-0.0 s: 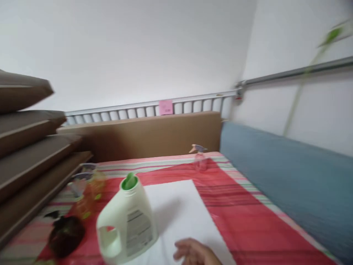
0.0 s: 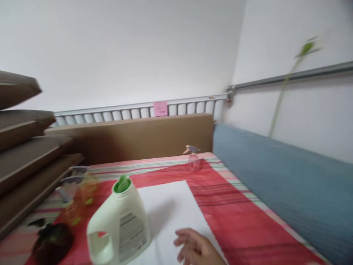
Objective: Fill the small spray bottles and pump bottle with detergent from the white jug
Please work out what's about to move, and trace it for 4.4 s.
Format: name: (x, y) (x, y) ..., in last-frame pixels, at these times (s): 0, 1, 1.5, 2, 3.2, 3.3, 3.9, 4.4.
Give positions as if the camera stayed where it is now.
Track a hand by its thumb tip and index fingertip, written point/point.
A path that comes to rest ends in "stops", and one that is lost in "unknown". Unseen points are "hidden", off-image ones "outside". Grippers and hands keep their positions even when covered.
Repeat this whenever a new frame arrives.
grey and pink spray head with tube: (192, 149) hidden hidden outside hidden hidden hidden hidden

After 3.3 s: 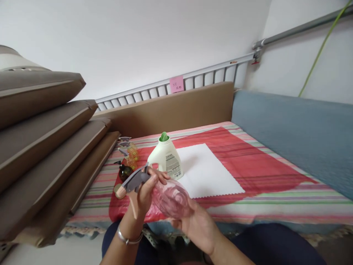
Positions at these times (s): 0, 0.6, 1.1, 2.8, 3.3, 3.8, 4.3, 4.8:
pink spray bottle: (173, 199) (176, 198) (177, 209) (176, 213) (177, 215) (189, 204) (199, 195) (228, 154)
grey and pink spray head with tube: (135, 181) (133, 178) (133, 183) hidden hidden (124, 173) (139, 161) (149, 147)
right hand: (186, 193)/(171, 192) (193, 202)/(177, 184) (192, 202)/(177, 190) (188, 200)/(178, 200) (187, 201)/(180, 202) unknown

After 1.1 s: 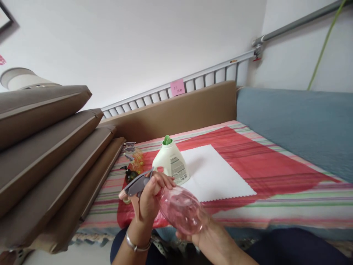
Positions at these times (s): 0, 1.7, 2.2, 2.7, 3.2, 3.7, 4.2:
pink spray bottle: (181, 211) (185, 215) (186, 217) (198, 208) (208, 200) (235, 159) (233, 140)
grey and pink spray head with tube: (137, 185) hidden hidden (133, 177) (145, 166) (153, 155) (164, 150)
white detergent jug: (171, 163) (171, 163) (171, 163) (171, 163) (172, 166) (176, 164) (184, 164)
right hand: (198, 204)/(182, 193) (195, 203)/(185, 204) (194, 204)/(187, 205) unknown

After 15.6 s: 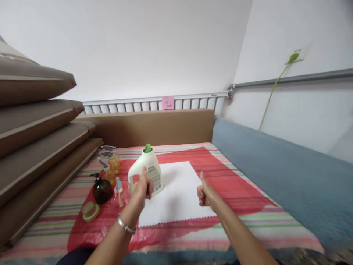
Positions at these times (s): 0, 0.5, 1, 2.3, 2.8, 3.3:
pink spray bottle: (120, 200) (120, 200) (119, 197) (136, 187) (142, 191) (141, 190)
grey and pink spray head with tube: (119, 185) (119, 185) (118, 183) (134, 169) (142, 175) (144, 174)
white detergent jug: (146, 174) (146, 174) (146, 174) hidden (192, 176) (192, 176)
left hand: (143, 167)/(150, 189) (97, 189)/(107, 192) (122, 188)/(124, 186) (139, 173)/(140, 170) (147, 179)/(148, 177) (148, 179)/(148, 173)
right hand: (194, 178)/(192, 187) (181, 181)/(182, 198) (135, 181)/(135, 179) unknown

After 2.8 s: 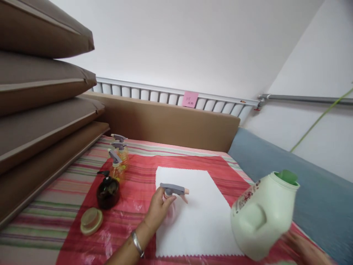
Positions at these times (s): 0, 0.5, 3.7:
grey and pink spray head with tube: (173, 190) (180, 192) (154, 183)
white detergent jug: (264, 216) (264, 216) (238, 227)
left hand: (174, 195)/(174, 191) (179, 198)/(178, 187) (164, 188)/(173, 185)

